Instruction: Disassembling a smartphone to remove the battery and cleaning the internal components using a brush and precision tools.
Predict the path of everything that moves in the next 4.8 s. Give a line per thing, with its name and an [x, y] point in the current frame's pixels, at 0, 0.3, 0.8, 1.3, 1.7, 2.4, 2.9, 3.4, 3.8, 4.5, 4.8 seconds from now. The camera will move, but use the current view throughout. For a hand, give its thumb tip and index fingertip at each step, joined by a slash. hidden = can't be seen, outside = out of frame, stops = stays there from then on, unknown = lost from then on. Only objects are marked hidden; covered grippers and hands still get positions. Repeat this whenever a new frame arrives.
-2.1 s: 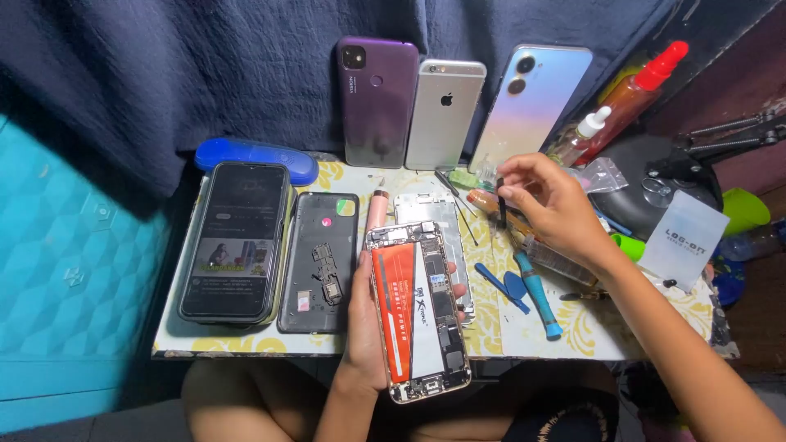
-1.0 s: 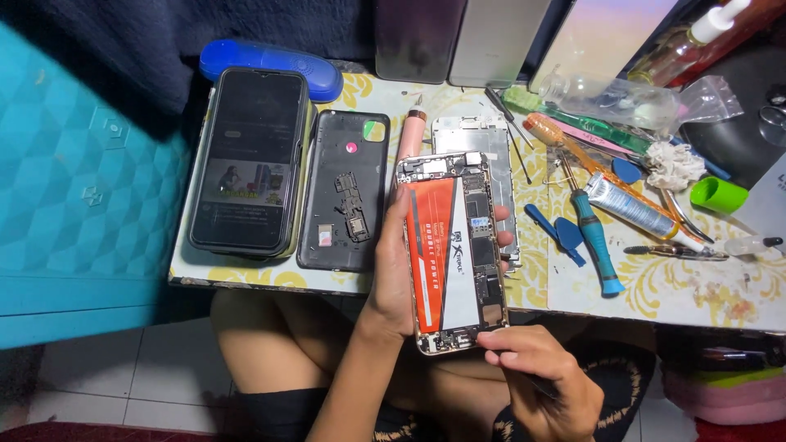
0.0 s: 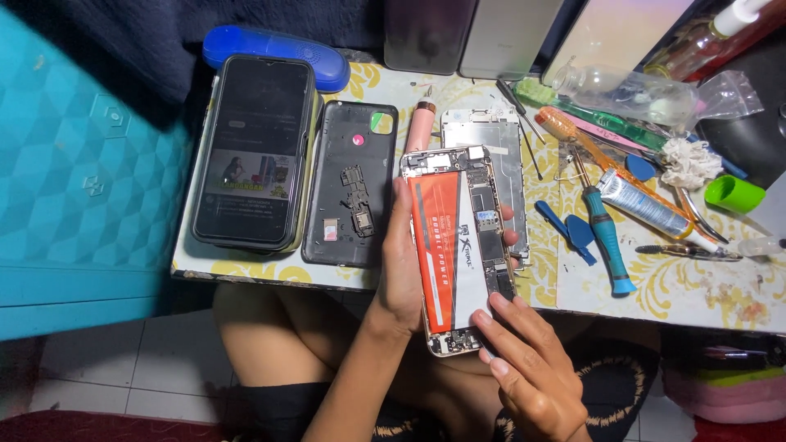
opened smartphone chassis: [458, 250] [457, 249] [459, 251] [462, 252] [459, 254] [459, 256] [466, 252] [482, 270] [484, 271] [492, 278] [488, 276]
orange and white phone battery: [447, 252] [447, 250] [448, 252] [450, 252] [447, 253] [448, 254] [454, 254] [468, 273] [472, 274] [480, 281] [476, 279]
thin black pry tool: [483, 345] [479, 339] [478, 342] [476, 344] [478, 340] [478, 342] [509, 272] [542, 200] [539, 194] [550, 181] [543, 171]
left hand: [398, 179]/[499, 197] [395, 181]/[494, 196] [397, 181]/[493, 192] [400, 182]/[494, 190] [398, 181]/[482, 178] [394, 178]/[416, 121] [411, 184]/[510, 194] [432, 202]/[533, 231] [435, 200]/[536, 220] [445, 208]/[550, 236] [442, 197]/[543, 235]
right hand: [490, 368]/[496, 360] [488, 366]/[487, 357] [490, 382]/[484, 348] [473, 364]/[483, 365] [471, 365]/[487, 355] [469, 365]/[491, 354] [602, 348]/[614, 342] [578, 192]/[618, 179] [576, 176]/[598, 160] [564, 156]/[582, 134] [548, 152]/[574, 141]

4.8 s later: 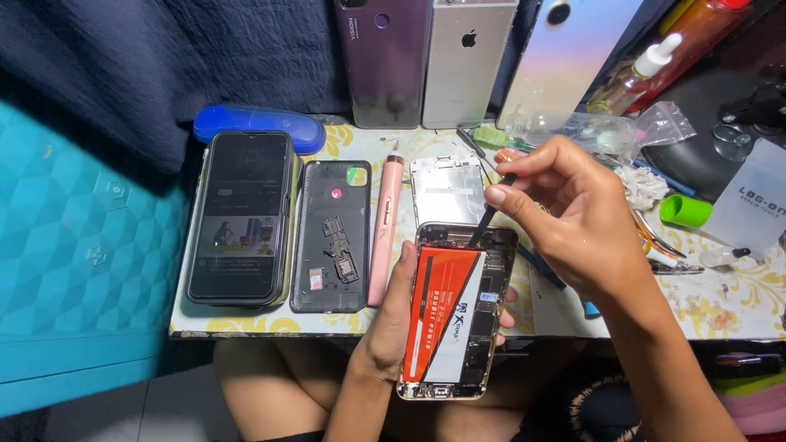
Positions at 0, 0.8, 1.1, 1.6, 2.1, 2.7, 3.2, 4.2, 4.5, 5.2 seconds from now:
opened smartphone chassis: [456, 312] [451, 308] [449, 306] [450, 305] [444, 305] [438, 296] stops
orange and white phone battery: [445, 316] [440, 311] [438, 310] [438, 309] [434, 307] [427, 299] stops
thin black pry tool: [489, 214] [475, 230] [469, 227] [463, 225] [466, 231] [464, 263] [465, 267] [463, 279] [469, 289] [467, 284]
left hand: [405, 243]/[503, 268] [406, 245]/[497, 265] [402, 239]/[494, 262] [404, 236]/[495, 260] [393, 233]/[488, 254] [380, 233]/[464, 238] [381, 235]/[454, 228] [370, 232]/[470, 229] [369, 228]/[460, 211] [377, 233]/[474, 232]
right hand: [490, 197]/[511, 186] [495, 214]/[496, 217] [490, 207]/[488, 219] [477, 202]/[478, 211] [480, 222]/[479, 223] [476, 266]/[483, 259] [472, 274]/[483, 273] [479, 272]/[478, 269] [467, 304]/[465, 275] [470, 287]/[468, 271]

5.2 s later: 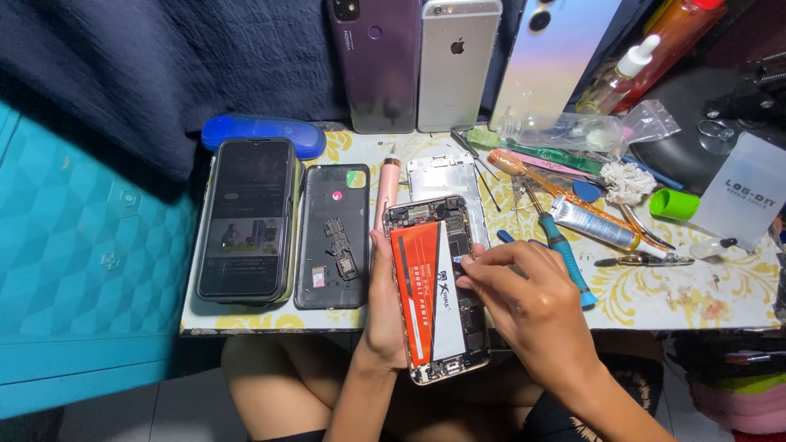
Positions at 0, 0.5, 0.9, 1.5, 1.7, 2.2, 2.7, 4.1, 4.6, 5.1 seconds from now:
opened smartphone chassis: [437, 290] [437, 291] [438, 292] [438, 290] [433, 289] [433, 292] [432, 296] [423, 279] [425, 281] [433, 289]
orange and white phone battery: [427, 292] [429, 293] [427, 293] [426, 289] [420, 289] [424, 291] [430, 295] [548, 388] [537, 398] [489, 236]
thin black pry tool: [464, 277] [462, 270] [463, 267] [462, 257] [514, 236] hidden hidden hidden hidden hidden
left hand: [377, 231]/[469, 228] [382, 236]/[447, 222] [377, 234]/[464, 226] [373, 226]/[465, 225] [369, 226]/[456, 228] [367, 228]/[461, 217] [377, 232]/[419, 221] [356, 230]/[458, 233] [359, 230]/[462, 236] [365, 226]/[382, 174]
right hand: [467, 280]/[464, 265] [469, 271]/[476, 265] [467, 268]/[468, 263] [477, 258]/[480, 255] [531, 236]/[526, 234] [474, 257]/[463, 219] [401, 266]/[432, 235] [645, 410]/[627, 401] [640, 433]/[626, 431] [536, 210]/[553, 192]

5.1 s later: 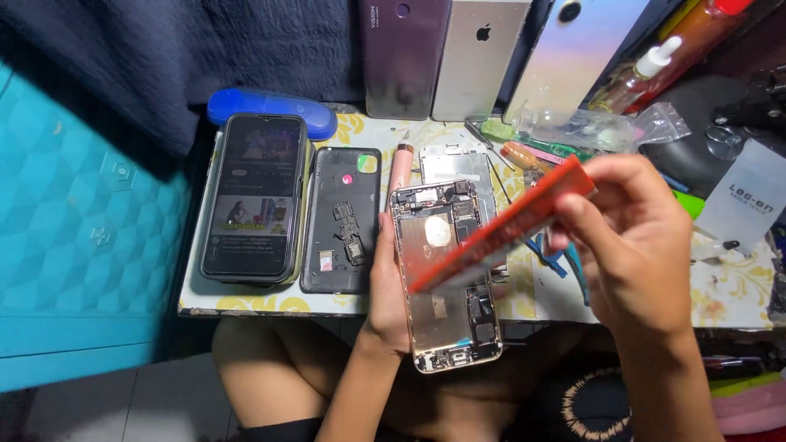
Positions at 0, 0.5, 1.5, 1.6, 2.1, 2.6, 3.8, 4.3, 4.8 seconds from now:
opened smartphone chassis: [447, 277] [447, 279] [403, 327] [417, 327] [469, 320] [457, 309] [475, 237] [477, 234] [469, 240]
orange and white phone battery: [504, 228] [518, 169] [468, 193] [464, 190] [454, 158] stops
left hand: [384, 209]/[398, 159] [386, 215]/[486, 212] [326, 261]/[433, 255] [334, 267]/[455, 259] [403, 246]/[516, 252] [391, 232]/[498, 226] [471, 255]/[461, 228] [459, 271]/[463, 239] [433, 238]/[450, 209]
right hand: [561, 201]/[578, 185] [584, 142]/[599, 127] [491, 246]/[495, 243] [485, 245]/[486, 244] [511, 248]/[482, 196] [559, 207]/[548, 176] [520, 265]/[534, 244] [522, 264]/[533, 246] [511, 265]/[517, 249]

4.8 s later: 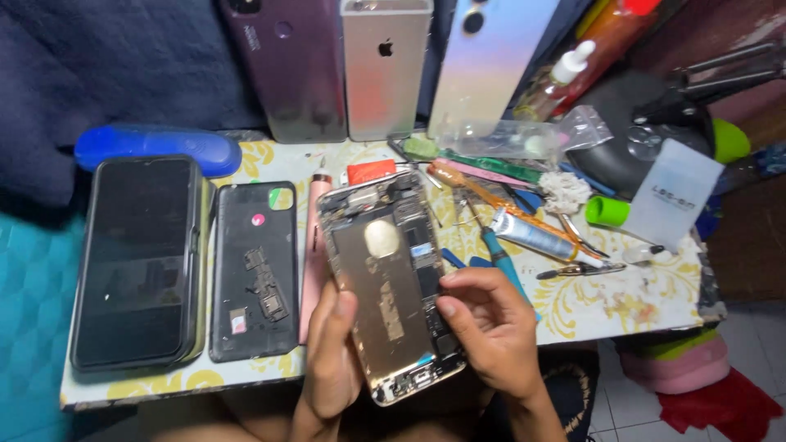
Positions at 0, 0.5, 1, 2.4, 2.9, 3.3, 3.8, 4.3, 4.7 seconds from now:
opened smartphone chassis: [392, 287] [357, 315] [354, 303] [351, 300] [352, 302] [358, 301] [369, 299] [352, 303] [353, 303]
orange toothbrush: [497, 204] [497, 204] [497, 204] [524, 181] [454, 338] [404, 347] [407, 336] [386, 381] [510, 227]
left hand: [348, 294]/[371, 250] [259, 283]/[316, 210] [280, 263]/[374, 223] [277, 266]/[384, 233] [282, 271]/[413, 268] [299, 268]/[409, 272] [312, 265]/[410, 263] [291, 264]/[395, 255] [289, 261]/[390, 245]
right hand: [445, 302]/[449, 284] [460, 316]/[452, 306] [517, 300]/[514, 277] [523, 175]/[518, 175] [473, 360]/[459, 310] [453, 378]/[420, 359] [441, 356]/[429, 352] [426, 399]/[402, 379] [520, 234]/[504, 217]

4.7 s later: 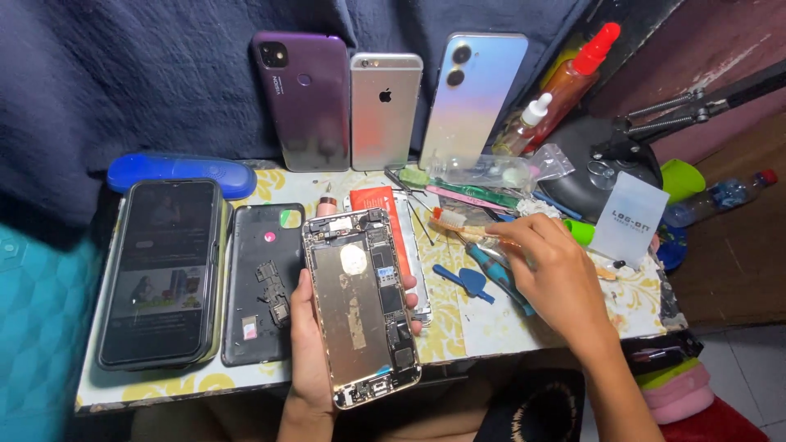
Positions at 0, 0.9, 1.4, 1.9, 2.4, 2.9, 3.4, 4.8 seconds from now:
opened smartphone chassis: [361, 307] [364, 306] [378, 307] [389, 306] stops
thin black pry tool: hidden [517, 217] [422, 340] [398, 304] [392, 303] stops
left hand: [307, 269]/[393, 257] [312, 266]/[397, 257] [327, 275]/[406, 263] [337, 281]/[351, 264] [339, 275]/[397, 269] [340, 275]/[399, 271] [336, 274]/[392, 268] [339, 276]/[398, 277]
right hand: [504, 250]/[490, 235] [531, 229]/[521, 220] [450, 356]/[430, 344] [419, 308]/[415, 300] [416, 298]/[407, 303] [415, 295]/[413, 298] [414, 297]/[405, 298] [413, 299]/[405, 301]

